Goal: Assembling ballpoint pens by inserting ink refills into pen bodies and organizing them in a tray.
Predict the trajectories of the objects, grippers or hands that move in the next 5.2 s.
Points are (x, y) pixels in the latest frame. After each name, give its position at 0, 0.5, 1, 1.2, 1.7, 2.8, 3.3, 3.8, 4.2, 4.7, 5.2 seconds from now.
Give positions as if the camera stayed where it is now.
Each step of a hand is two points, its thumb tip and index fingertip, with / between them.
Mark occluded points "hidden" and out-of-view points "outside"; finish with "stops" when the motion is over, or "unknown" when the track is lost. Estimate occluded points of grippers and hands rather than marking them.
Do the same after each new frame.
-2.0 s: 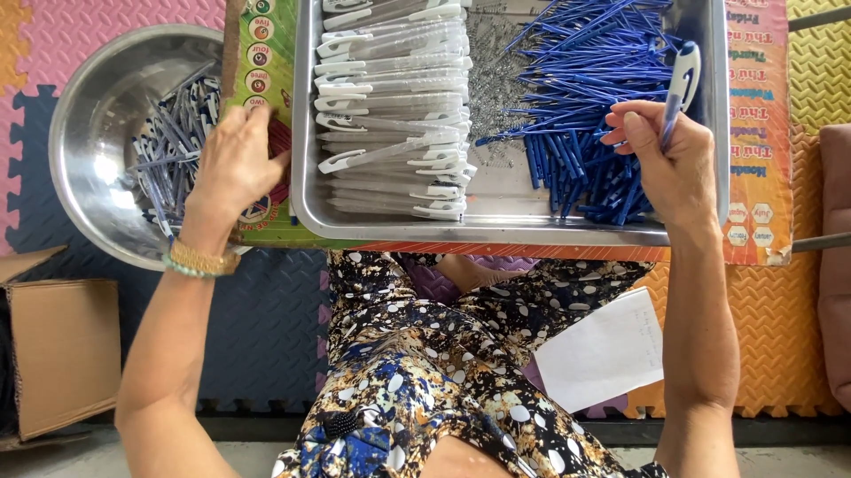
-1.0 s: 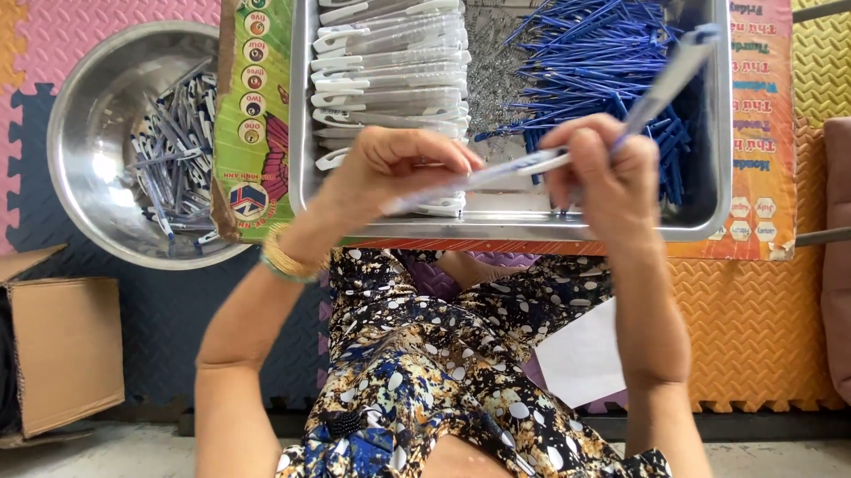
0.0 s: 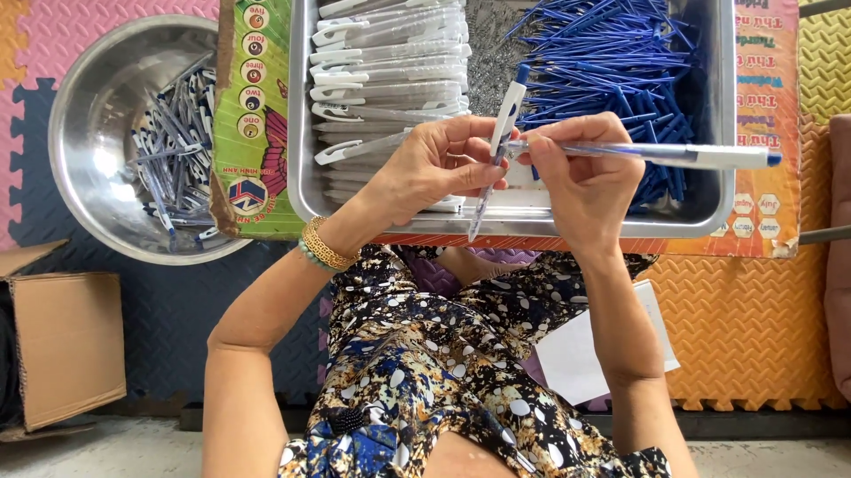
blue and white ballpoint pen: (645, 153) (636, 151) (677, 148) (650, 73) (790, 52) (707, 49) (734, 46) (727, 30) (743, 51) (728, 43) (758, 69)
clear pen with white clip: (496, 153) (492, 154) (487, 163) (494, 177) (470, 189) hidden (367, 17) hidden hidden hidden hidden
left hand: (499, 172)/(509, 127) (499, 174)/(509, 120) (494, 178)/(511, 134) (496, 192)/(527, 149) (480, 202)/(510, 156) (422, 12)/(434, 14) outside (391, 10)/(390, 21) (282, 12)/(286, 14) (308, 146)/(333, 86) (183, 135)/(168, 135)
right hand: (536, 140)/(544, 138) (527, 138)/(541, 140) (566, 118)/(558, 131) (572, 105)/(556, 96) (758, 49)/(744, 62) (650, 47)/(636, 49) (674, 45)/(658, 55) (686, 47)/(674, 38) (703, 85)/(696, 74) (693, 85)/(683, 76) (768, 87)/(744, 86)

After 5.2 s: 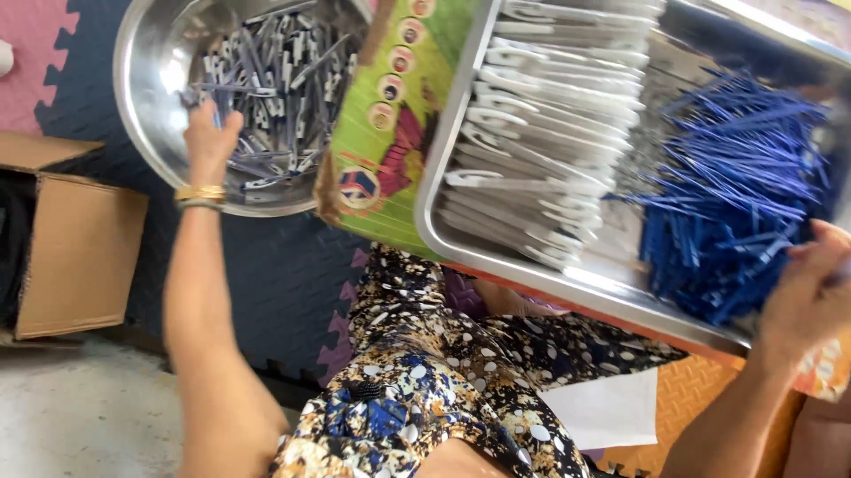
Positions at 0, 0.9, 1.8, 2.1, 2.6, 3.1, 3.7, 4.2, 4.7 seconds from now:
blue and white ballpoint pen: (838, 222) outside outside outside outside outside outside (818, 290) outside
bunch of ballpoint pens: hidden hidden (265, 177) (256, 201) (507, 235) (553, 252) (591, 240) stops
clear pen with white clip: hidden hidden hidden hidden hidden hidden (355, 193) (408, 189) (660, 266)
left hand: (237, 115)/(220, 109) (349, 165)/(287, 138) (265, 202)/(258, 195) (226, 202)/(216, 150) (391, 168)/(369, 103) (369, 149)/(369, 110) (365, 159)/(361, 130) (373, 127)/(369, 106) (570, 243)/(565, 223)
right hand: (837, 236)/(811, 225) (841, 244)/(810, 243) (831, 253)/(798, 249) (831, 249)/(798, 243) (829, 250)/(796, 242) (812, 252)/(784, 248) (809, 255)/(783, 252) (756, 261)/(737, 240) (789, 291)/(824, 242)

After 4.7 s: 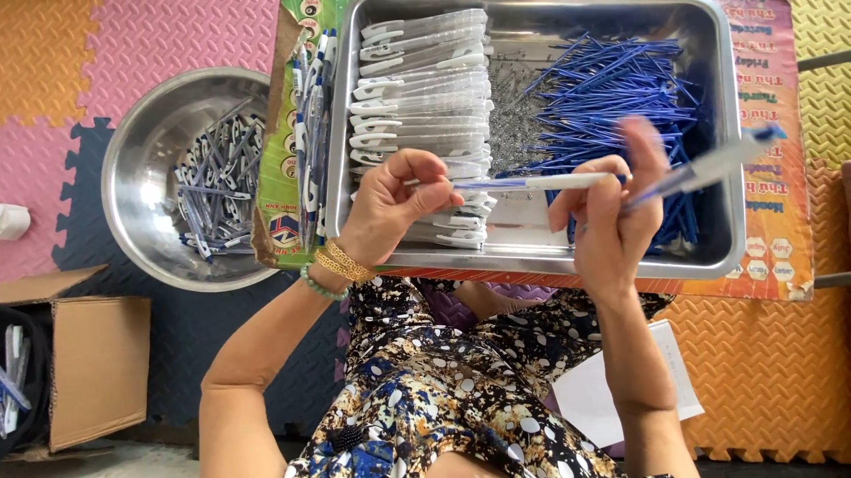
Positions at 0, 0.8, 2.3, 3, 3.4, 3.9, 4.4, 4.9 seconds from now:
blue and white ballpoint pen: (691, 173) (667, 203) (648, 105) (717, 118) (730, 83) (699, 79) stops
clear pen with white clip: (519, 183) (500, 184) (503, 191) (495, 149) (458, 81) (446, 65) (434, 49) hidden
left hand: (447, 185)/(441, 170) (499, 198)/(512, 152) (511, 205)/(539, 175) (488, 147)/(507, 140) (444, 58)/(447, 60) (449, 49)/(435, 59) (410, 32)/(402, 17) (444, 81)/(448, 63)
right hand: (617, 171)/(632, 121) (556, 179)/(556, 169) (574, 141)/(563, 137) (659, 135)/(670, 114) (681, 78)/(668, 90) (659, 77)/(655, 85) (650, 84)/(646, 92) (642, 85)/(638, 94)

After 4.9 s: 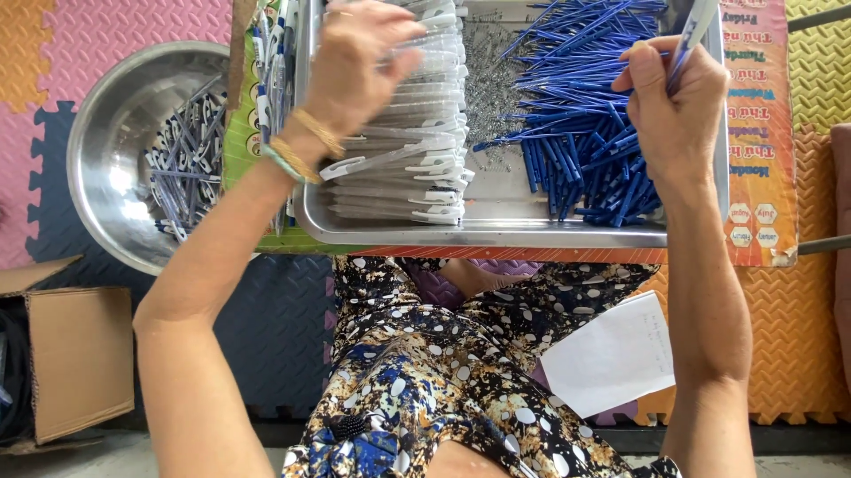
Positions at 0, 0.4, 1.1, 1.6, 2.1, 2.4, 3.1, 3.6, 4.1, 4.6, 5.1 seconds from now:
blue and white ballpoint pen: (689, 40) (754, 34) (742, 43) (729, 59) (749, 59) (752, 117) (605, 149) (593, 178) (622, 90) (701, 25) (705, 71)
clear pen with white clip: hidden hidden hidden hidden (252, 169) (279, 126) (467, 158) (472, 158) (490, 176) (484, 223) (483, 215)
left hand: (424, 53)/(427, 31) (513, 80)/(503, 90) (245, 51)/(253, 33) (268, 150)/(254, 120) (254, 178)/(253, 145) (285, 154)/(291, 112) (467, 166)/(488, 123) (475, 167)/(485, 119) (486, 191)/(515, 151) (486, 224)/(523, 146) (489, 205)/(525, 132)
right hand: (634, 49)/(629, 59) (690, 29)/(677, 45) (689, 67)/(683, 59) (676, 87)/(674, 81) (696, 84)/(670, 108) (733, 105)/(675, 115) (503, 140)/(518, 140) (494, 145)/(508, 151) (574, 89)/(562, 64) (696, 8)/(684, 24) (650, 85)/(647, 82)

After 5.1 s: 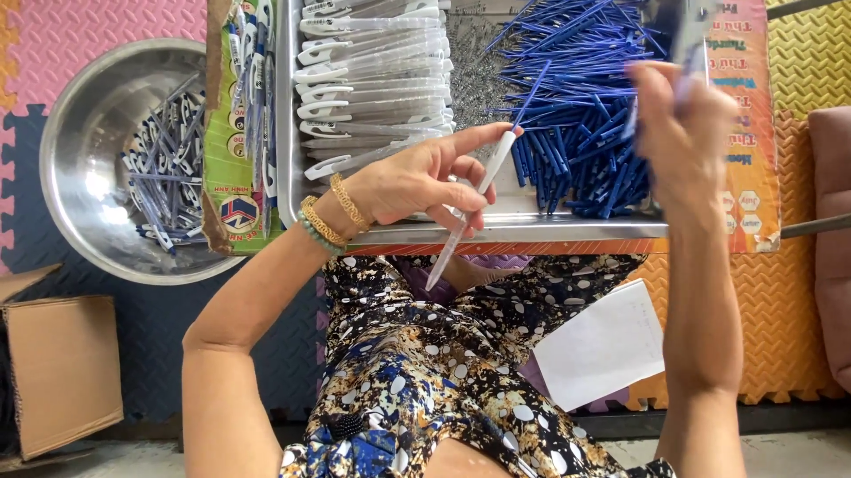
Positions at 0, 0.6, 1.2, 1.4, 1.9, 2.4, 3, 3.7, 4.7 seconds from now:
blue and white ballpoint pen: (689, 60) (672, 19) (696, 24) (699, 23) (725, 24) (718, 33) (691, 106) (613, 128) (670, 103)
clear pen with white clip: (471, 210) (457, 79) (401, 4) (355, 17) hidden hidden hidden hidden hidden
clear pen with white clip: hidden hidden hidden hidden hidden (244, 59) (320, 74) (462, 131) (463, 157)
left hand: (477, 200)/(511, 125) (449, 70)/(455, 72) outside (344, 9)/outside (255, 84)/(239, 51) (239, 83)/(232, 63) (337, 87)/(333, 43) (456, 168)/(471, 105) (470, 179)/(487, 136)
right hand: (635, 74)/(631, 72) outside/(618, 11) (655, 32)/(646, 30) (660, 43)/(653, 36) (674, 52)/(660, 52) (655, 65)/(644, 67) (650, 86)/(607, 120) (499, 126)/(526, 115) (550, 94)/(541, 93)

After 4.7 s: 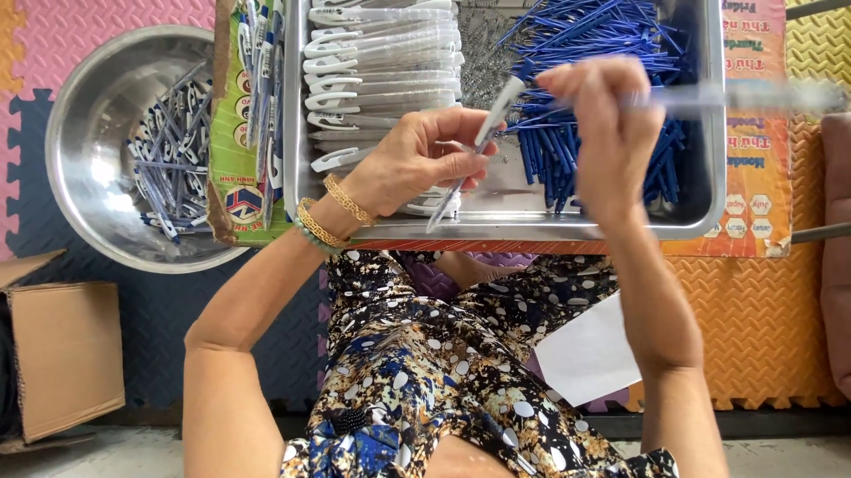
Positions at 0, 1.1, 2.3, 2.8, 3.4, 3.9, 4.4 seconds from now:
blue and white ballpoint pen: (691, 97) (661, 55) (670, 19) (665, 25) (702, 16) (709, 22) (737, 17)
clear pen with white clip: (476, 149) (482, 171) hidden hidden hidden hidden hidden
left hand: (483, 170)/(501, 128) (487, 185)/(513, 142) unknown
right hand: (568, 85)/(558, 84) (605, 72)/(590, 75) (628, 12)/(615, 24) (617, 11)/(602, 20) outside (678, 26)/(670, 13) (687, 26)/(677, 18)

